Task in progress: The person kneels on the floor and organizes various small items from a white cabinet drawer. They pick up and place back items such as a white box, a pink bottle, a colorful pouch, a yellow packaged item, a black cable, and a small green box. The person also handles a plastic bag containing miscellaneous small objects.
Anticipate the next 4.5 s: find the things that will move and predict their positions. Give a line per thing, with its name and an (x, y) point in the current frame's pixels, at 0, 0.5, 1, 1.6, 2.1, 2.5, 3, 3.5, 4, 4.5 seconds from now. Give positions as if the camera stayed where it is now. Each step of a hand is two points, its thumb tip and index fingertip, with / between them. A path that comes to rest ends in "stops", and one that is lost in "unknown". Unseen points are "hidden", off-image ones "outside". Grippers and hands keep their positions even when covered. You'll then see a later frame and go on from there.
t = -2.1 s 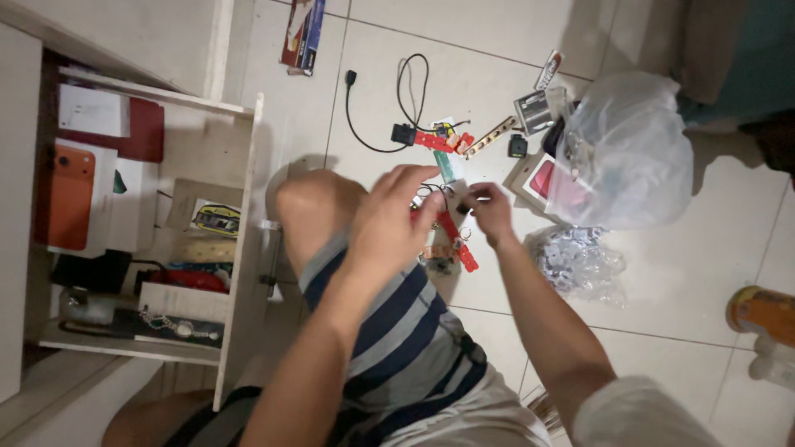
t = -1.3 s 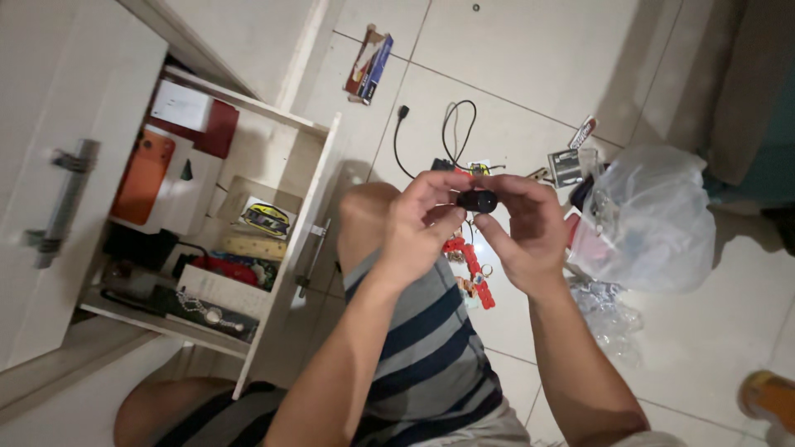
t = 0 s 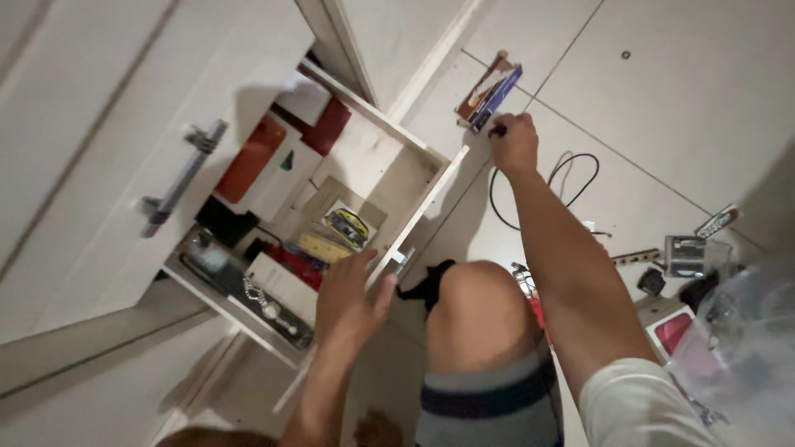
long black cable: (565, 186) (565, 186) (570, 170) (560, 201) (360, 253) (320, 263) (452, 249) (486, 325) (388, 292) (271, 242)
left hand: (393, 275)/(373, 250) (384, 268)/(362, 247) (384, 271)/(365, 258) (374, 307)/(382, 275) (217, 288)/(244, 258) (297, 317)/(319, 298) (381, 386)/(369, 344) (367, 426)/(348, 412) (296, 367)/(312, 317) (227, 321)/(245, 299)
right hand: (494, 136)/(495, 123) (559, 177)/(588, 175) (567, 185)/(571, 181) (584, 217)/(534, 205) (370, 262)/(332, 272) (313, 294)/(314, 263) (472, 201)/(458, 225) (517, 244)/(487, 272) (384, 284)/(381, 289) (277, 223)/(274, 237)

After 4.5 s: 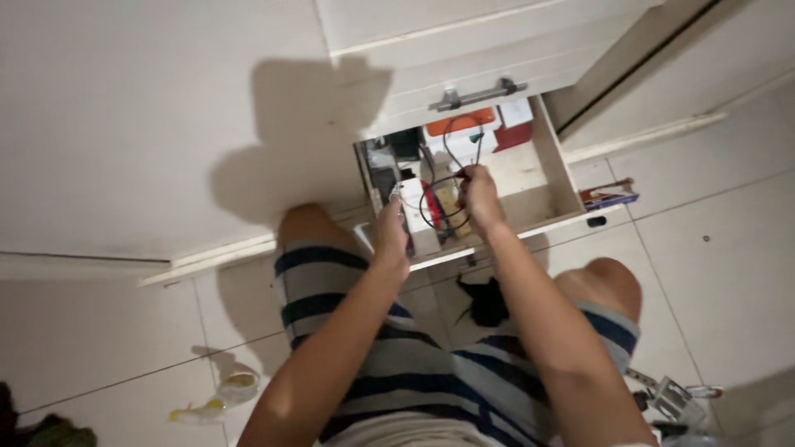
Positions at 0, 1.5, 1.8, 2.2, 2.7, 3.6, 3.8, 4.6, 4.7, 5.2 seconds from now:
long black cable: (455, 178) hidden (409, 195) stops
black charger block: (606, 298) (606, 298) (606, 298) (613, 299) (653, 206) (449, 265) stops
red and orange sachet strip: hidden hidden (569, 372) hidden hidden hidden hidden (578, 366) (576, 375) (629, 433)
left hand: (399, 199)/(404, 199) (469, 227)/(459, 197) (524, 256)/(513, 231) (530, 252)/(520, 232) (512, 262)/(498, 236) (472, 242)/(452, 249) (500, 288)/(502, 276) (541, 354)/(539, 340) (561, 354)/(562, 342) (615, 383)/(616, 373)
right hand: (472, 169)/(460, 176) (685, 324)/(677, 319) (615, 324)/(623, 325) (607, 295)/(622, 300) (645, 224)/(661, 219) (517, 208)/(511, 193) (626, 225)/(622, 221) (592, 377)/(604, 358) (598, 379)/(604, 363) (647, 426)/(645, 431)

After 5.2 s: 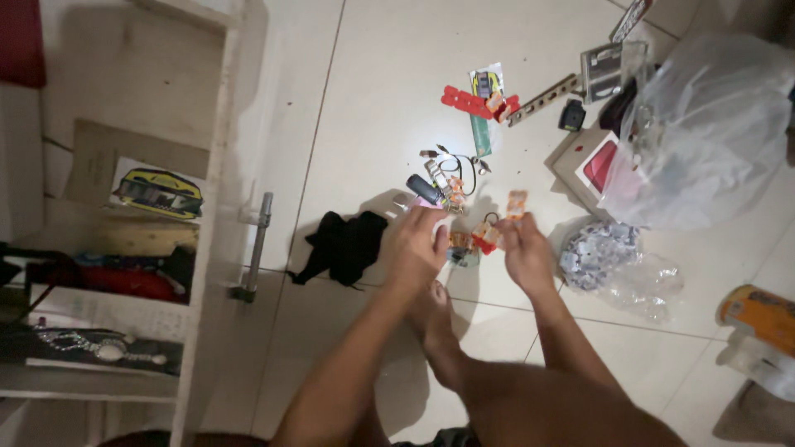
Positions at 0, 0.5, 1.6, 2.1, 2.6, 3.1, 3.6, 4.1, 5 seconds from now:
red and orange sachet strip: (503, 221) (501, 247) (435, 215) (381, 139) (391, 134) (400, 128) (410, 123) (401, 104) (431, 121)
red and orange sachet strip: (478, 104) (478, 104) (478, 104) (478, 104) (478, 104) (478, 104) (484, 135) (488, 151) (484, 160)
clear plastic bag of small items: (611, 263) (611, 263) (488, 103) (388, 102) (410, 114) (419, 171) (443, 137) (420, 114) (454, 141)
left hand: (447, 228)/(442, 214) (494, 241)/(500, 233) (491, 221)/(461, 205) (387, 168)/(372, 127) (399, 193)/(396, 163) (399, 166)/(395, 165) (441, 172)/(431, 115) (437, 156)/(439, 139) (423, 169)/(420, 182)
right hand: (506, 219)/(510, 218) (502, 264)/(503, 248) (541, 161)/(538, 133) (421, 162)/(423, 140) (481, 147)/(476, 84) (472, 175)/(455, 160) (511, 174)/(498, 173) (488, 162)/(523, 141) (513, 186)/(523, 168)

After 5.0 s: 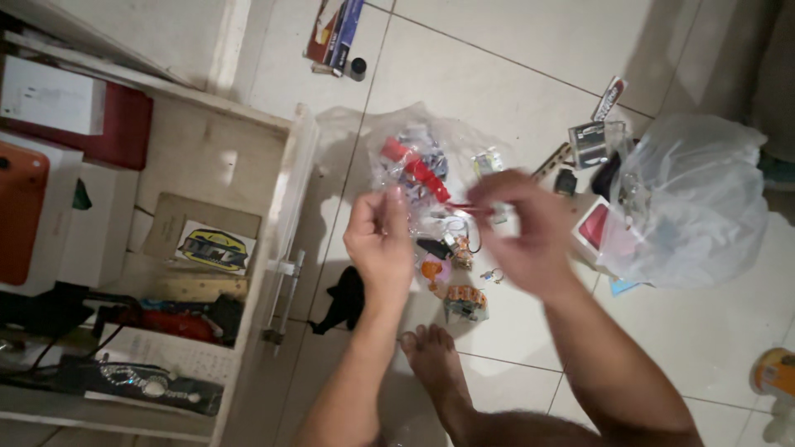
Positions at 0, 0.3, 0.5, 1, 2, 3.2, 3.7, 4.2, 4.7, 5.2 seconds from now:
red and orange sachet strip: (437, 189) (409, 184) (400, 192) (398, 188) (406, 186) (406, 178) (404, 176) (397, 174) (412, 180) hidden
red and orange sachet strip: (465, 294) (465, 294) (465, 294) (465, 294) (465, 294) (465, 294) (469, 261) (466, 206) (435, 193) (406, 182)
clear plastic bag of small items: (420, 168) (409, 175) (410, 183) (408, 177) (407, 169) (407, 164) (405, 160) (401, 154) (417, 161) (412, 161)
pale blue picture card: (466, 310) (466, 310) (466, 310) (466, 310) (466, 310) (466, 310) (466, 310) (466, 310) (466, 310) (469, 273)
left hand: (394, 195)/(394, 207) (363, 193)/(370, 209) (360, 193)/(368, 210) (364, 190)/(370, 204) (369, 184)/(368, 194) (369, 184)/(367, 191) (370, 184)/(369, 189) (377, 180)/(374, 184) (383, 182)/(380, 184) (381, 189)/(376, 187)
right hand: (472, 206)/(477, 190) (531, 146)/(538, 135) (503, 162)/(514, 153) (479, 169)/(493, 167) (493, 193)/(505, 188) (479, 241)/(477, 229) (477, 272)/(476, 261) (496, 197)/(493, 190) (505, 222)/(506, 215) (486, 292)/(484, 276)

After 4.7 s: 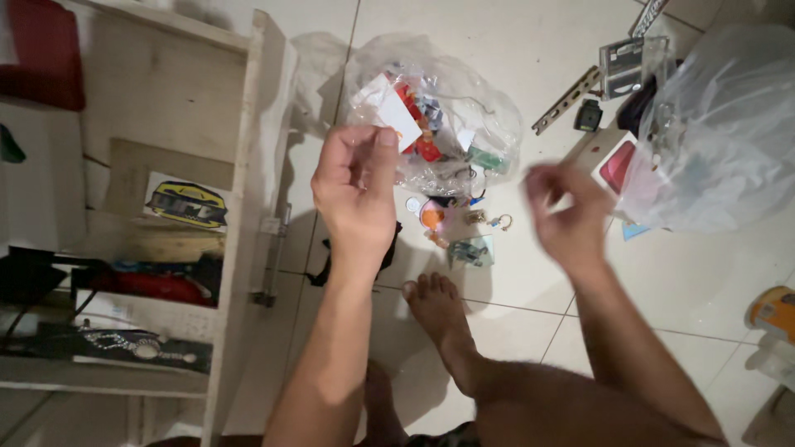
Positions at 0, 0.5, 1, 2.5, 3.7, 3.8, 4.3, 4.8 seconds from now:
red and orange sachet strip: (452, 150) (423, 137) (419, 145) (411, 143) stops
clear plastic bag of small items: (429, 114) (422, 114) (420, 106) (379, 116) stops
yellow and black sticker: hidden hidden hidden (451, 195) (470, 208) (466, 207) (493, 208) (559, 217)
pale blue picture card: (471, 252) (470, 247) (435, 132) (367, 112) stops
round pink and orange item: (435, 217) (435, 217) (435, 217) (435, 217) (439, 212) (441, 214) (471, 215) (463, 234)
left hand: (388, 137)/(383, 138) (384, 145)/(378, 142) (391, 143)/(384, 137) (422, 220)/(428, 193) (428, 220)/(427, 202) (428, 222)/(431, 209) (459, 226)/(444, 192) (452, 243)/(447, 229)
right hand: (516, 193)/(518, 185) (482, 266)/(481, 250) (505, 165)/(512, 153) (455, 207)/(467, 195) (478, 208)/(473, 200) (469, 216)/(467, 201) (495, 229)/(492, 216) (582, 222)/(601, 196)

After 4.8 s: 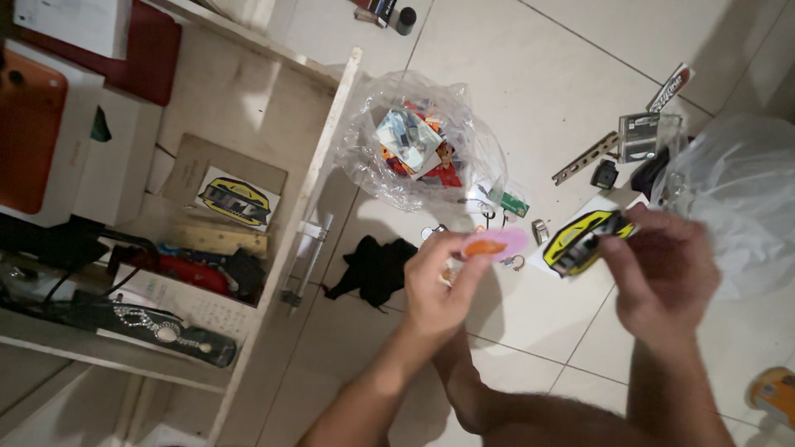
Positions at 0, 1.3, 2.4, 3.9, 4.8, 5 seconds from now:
yellow and black sticker: (584, 242) (215, 213) (211, 223) stops
small green packet: (508, 201) (508, 201) (520, 196) (541, 236) (527, 234) (549, 211)
round pink and orange item: (493, 245) (352, 198) hidden hidden hidden hidden
black USB stick: (452, 237) (452, 237) hidden (504, 239) (486, 243) (509, 213)
left hand: (481, 256)/(477, 242) (202, 227)/(150, 202) (428, 234)/(425, 221) (483, 237)/(499, 243) (460, 263)/(452, 259) (417, 216)/(404, 192)
right hand: (606, 246)/(625, 222) (515, 183)/(525, 164) (512, 206)/(530, 178) (510, 247)/(504, 243) (479, 241)/(466, 227) (488, 225)/(487, 186)

